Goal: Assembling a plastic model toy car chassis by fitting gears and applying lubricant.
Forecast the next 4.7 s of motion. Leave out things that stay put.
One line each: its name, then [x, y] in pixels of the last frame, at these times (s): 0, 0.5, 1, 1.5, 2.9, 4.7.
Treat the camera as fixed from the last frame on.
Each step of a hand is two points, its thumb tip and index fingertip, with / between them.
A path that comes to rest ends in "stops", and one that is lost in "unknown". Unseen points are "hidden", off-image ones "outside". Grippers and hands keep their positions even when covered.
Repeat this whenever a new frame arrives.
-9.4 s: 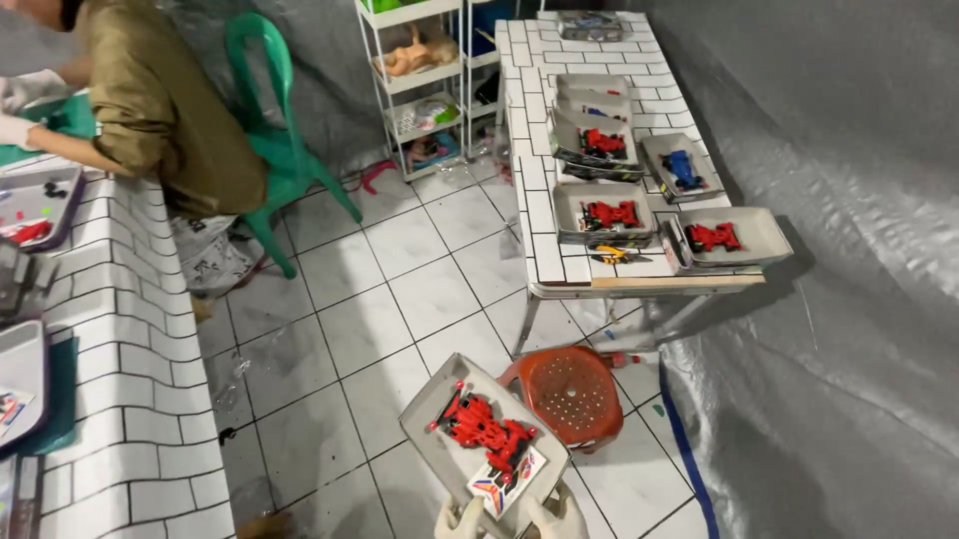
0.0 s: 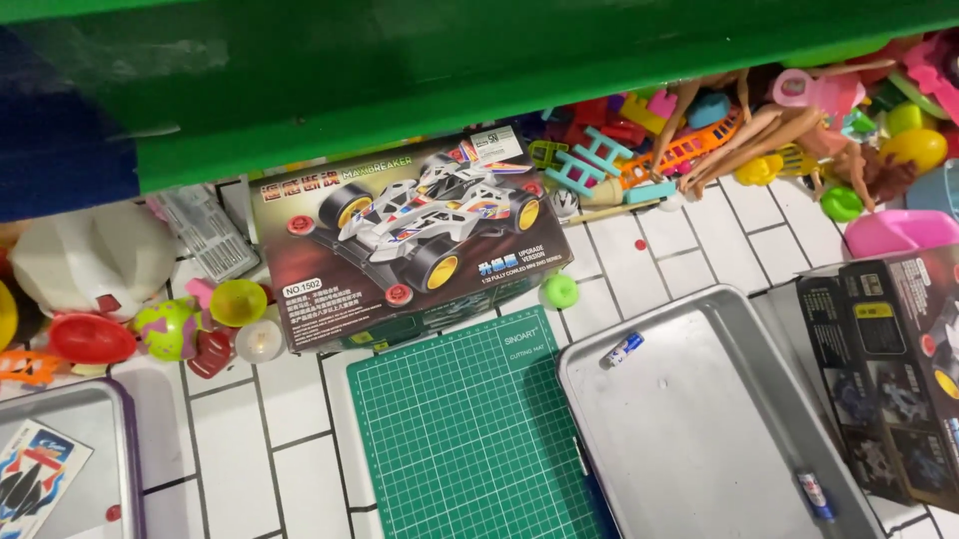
printed box lid with white race car: [408, 237] [408, 237] [408, 237] [418, 248] outside outside
gray cardboard box base: hidden hidden hidden [421, 245] outside outside

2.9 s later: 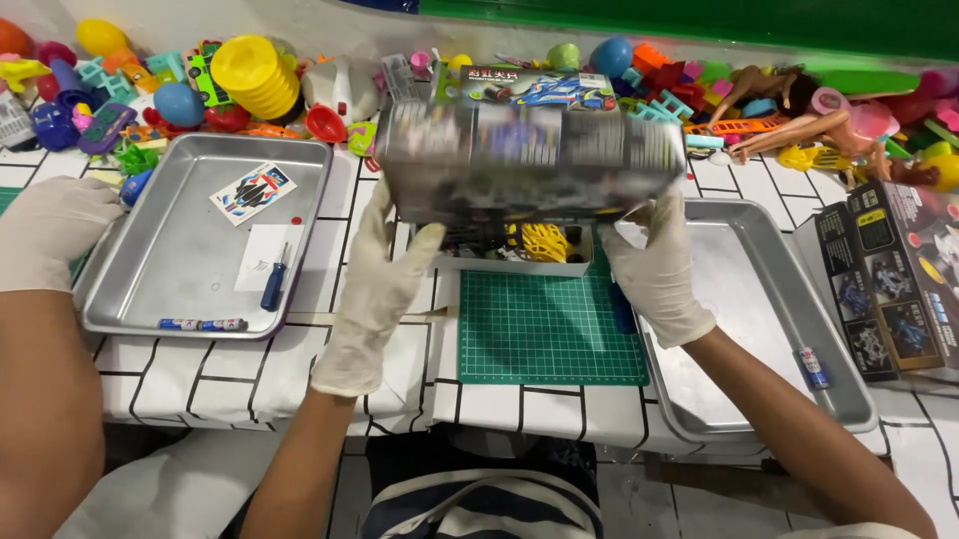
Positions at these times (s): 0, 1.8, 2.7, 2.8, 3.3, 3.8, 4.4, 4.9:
printed box lid with white race car: [532, 157] [897, 253] stops
gray cardboard box base: [502, 247] [480, 312] [769, 277] [818, 258] [763, 266] [825, 239] [549, 263] [428, 268]
red and black sticker sheet: hidden [431, 309] [725, 199] [793, 189] [796, 183] [800, 178] [547, 217] [443, 235]
black plastic car chassis: [477, 241] [456, 332] [677, 231] [725, 218] [671, 260] stops
yellow plastic car body: [542, 243] [514, 307] [710, 296] [759, 287] [751, 326] stops
small silver and blue motor: hidden [461, 378] [644, 236] [708, 234] [706, 252] [703, 268] stops
left hand: [429, 232]/[398, 183] [401, 336]/[372, 286] [455, 329]/[429, 285] [469, 342]/[441, 289] [463, 338]/[438, 285] [461, 340]/[438, 288] [469, 336]/[438, 280] [390, 362]/[387, 344]
right hand: [602, 220]/[655, 149] [615, 333]/[571, 308] [748, 190]/[784, 204] [810, 185]/[879, 198] [767, 238]/[747, 243] [877, 163]/[885, 180] [585, 215]/[617, 196] [574, 225]/[570, 221]

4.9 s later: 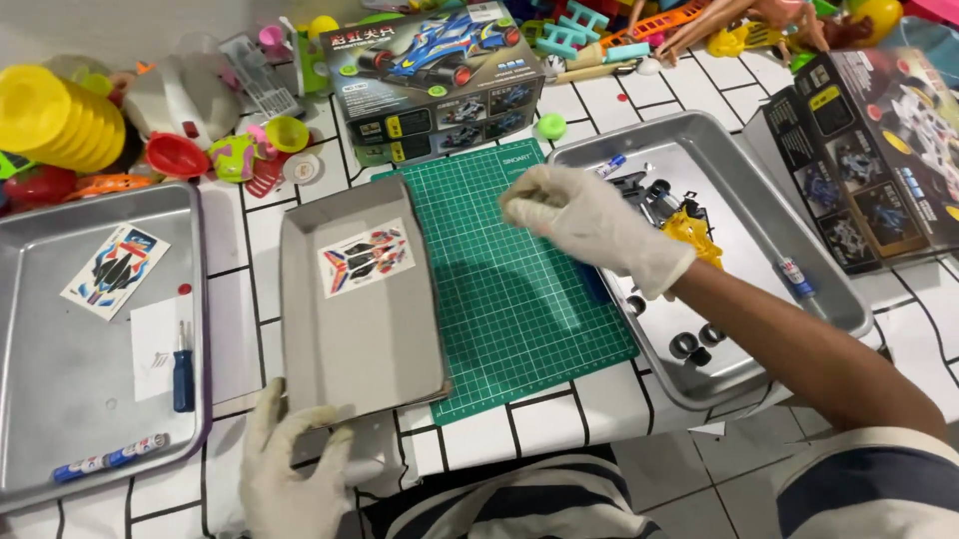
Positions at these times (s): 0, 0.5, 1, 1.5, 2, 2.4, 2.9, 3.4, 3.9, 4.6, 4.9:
gray cardboard box base: [360, 304] [284, 336] stops
red and black sticker sheet: [364, 258] [286, 294] stops
black plastic car chassis: [637, 202] [637, 202] [645, 186] [543, 286] [518, 272] [470, 294] [462, 297] stops
yellow plastic car body: [692, 237] [692, 237] [692, 237] [692, 237] [692, 237] [692, 237] [692, 237] [692, 237] [747, 249] [740, 252] [726, 246]
small silver and blue motor: [662, 203] [662, 203] [662, 203] [662, 203] [662, 203] [669, 205] [680, 187] [643, 225] stops
left hand: [349, 434]/[338, 417] [310, 455]/[290, 432] [330, 477]/[307, 445] [436, 419]/[404, 368] [534, 392]/[525, 330] [508, 409]/[477, 348] [510, 402]/[479, 328] stops
right hand: [511, 216]/[505, 209] [671, 242]/[672, 213] [690, 219]/[673, 194] [522, 236]/[517, 235] [712, 219]/[710, 179] [682, 213]/[678, 195] [676, 198]/[671, 180] [706, 236]/[692, 235] [763, 295]/[755, 292] [744, 274]/[747, 264] [704, 273]/[761, 244]

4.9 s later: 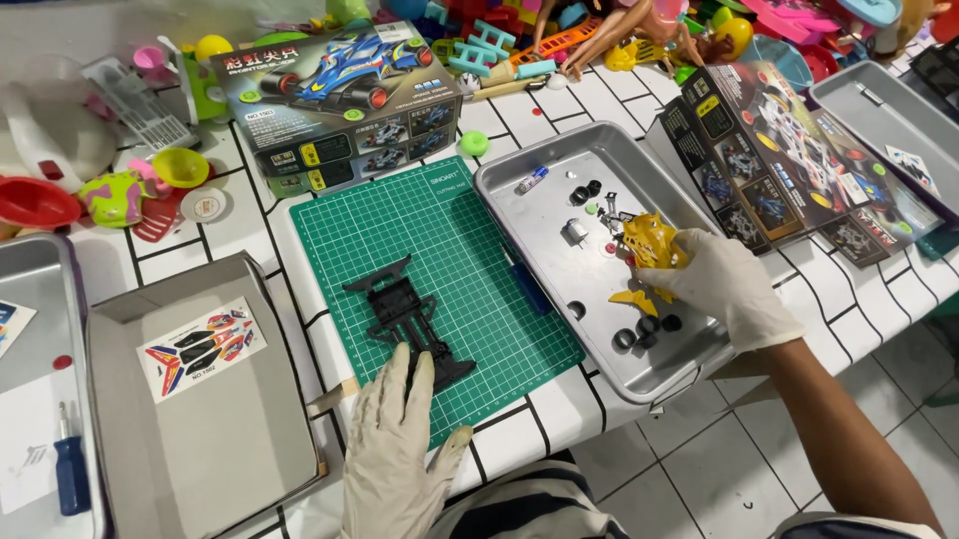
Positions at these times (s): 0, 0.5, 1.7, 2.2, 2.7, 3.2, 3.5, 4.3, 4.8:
yellow plastic car body: [653, 247] [624, 274] [623, 283] stops
small silver and blue motor: [574, 232] [574, 232] [581, 231] [439, 365] [426, 377] [450, 380] [413, 414] [436, 424] [435, 436]
tiny white pinion gear: hidden hidden hidden hidden [416, 401] [395, 430] [380, 456] [397, 458] hidden
left hand: [468, 426]/[425, 357] [465, 427]/[424, 357] [462, 423]/[420, 358] [446, 399]/[432, 364] [417, 407]/[412, 384] [410, 436]/[380, 405] [389, 459]/[375, 443] [403, 468]/[383, 448] [399, 467]/[370, 470]
right hand: [634, 271]/[677, 239] [643, 278]/[643, 280] [574, 244]/[566, 244] [448, 393]/[438, 384] [428, 401]/[416, 363] [450, 398]/[445, 363] [406, 434]/[406, 393] [429, 445]/[437, 405] [429, 443]/[437, 409]

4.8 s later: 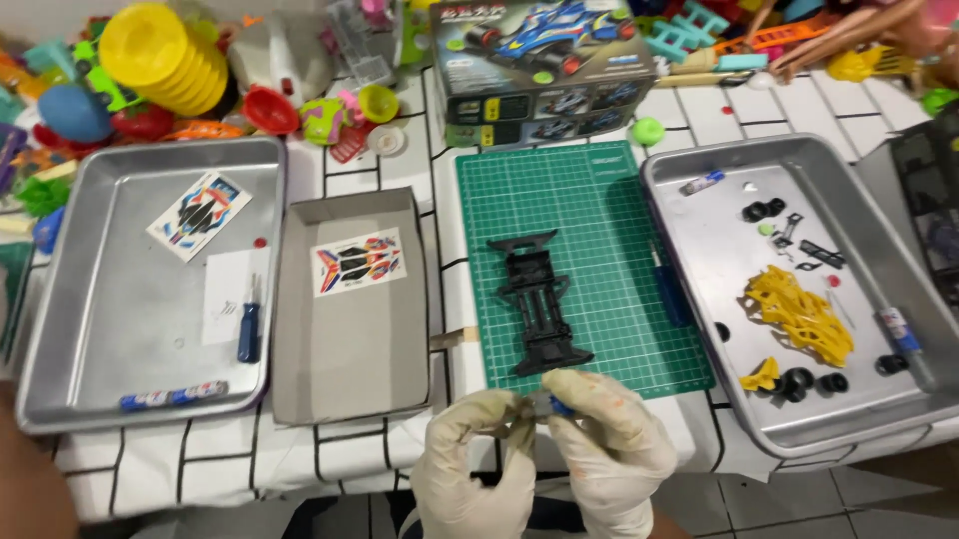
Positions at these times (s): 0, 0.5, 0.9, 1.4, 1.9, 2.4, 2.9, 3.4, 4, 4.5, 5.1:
small silver and blue motor: [551, 404] [566, 395] [565, 383] [554, 380] [546, 392] [540, 393] [539, 405] [538, 411] [543, 400] [662, 358] [748, 289]
left hand: [523, 418]/[501, 409] [547, 420]/[517, 410] [541, 409]/[518, 387] [544, 412]/[528, 384] [532, 420]/[526, 403] [538, 414]/[526, 387] [509, 450]/[523, 406] [514, 451]/[527, 418] [535, 409]/[530, 381] [549, 432]/[532, 382] [560, 382]/[543, 340]
right hand: [551, 407]/[569, 378] [570, 400]/[579, 368] [571, 390]/[577, 355] [563, 383]/[560, 350] [554, 391]/[548, 358] [547, 399]/[548, 359] [539, 411]/[544, 374] [544, 423]/[545, 386] [563, 403]/[567, 385] [681, 370]/[672, 355] [826, 235]/[809, 213]

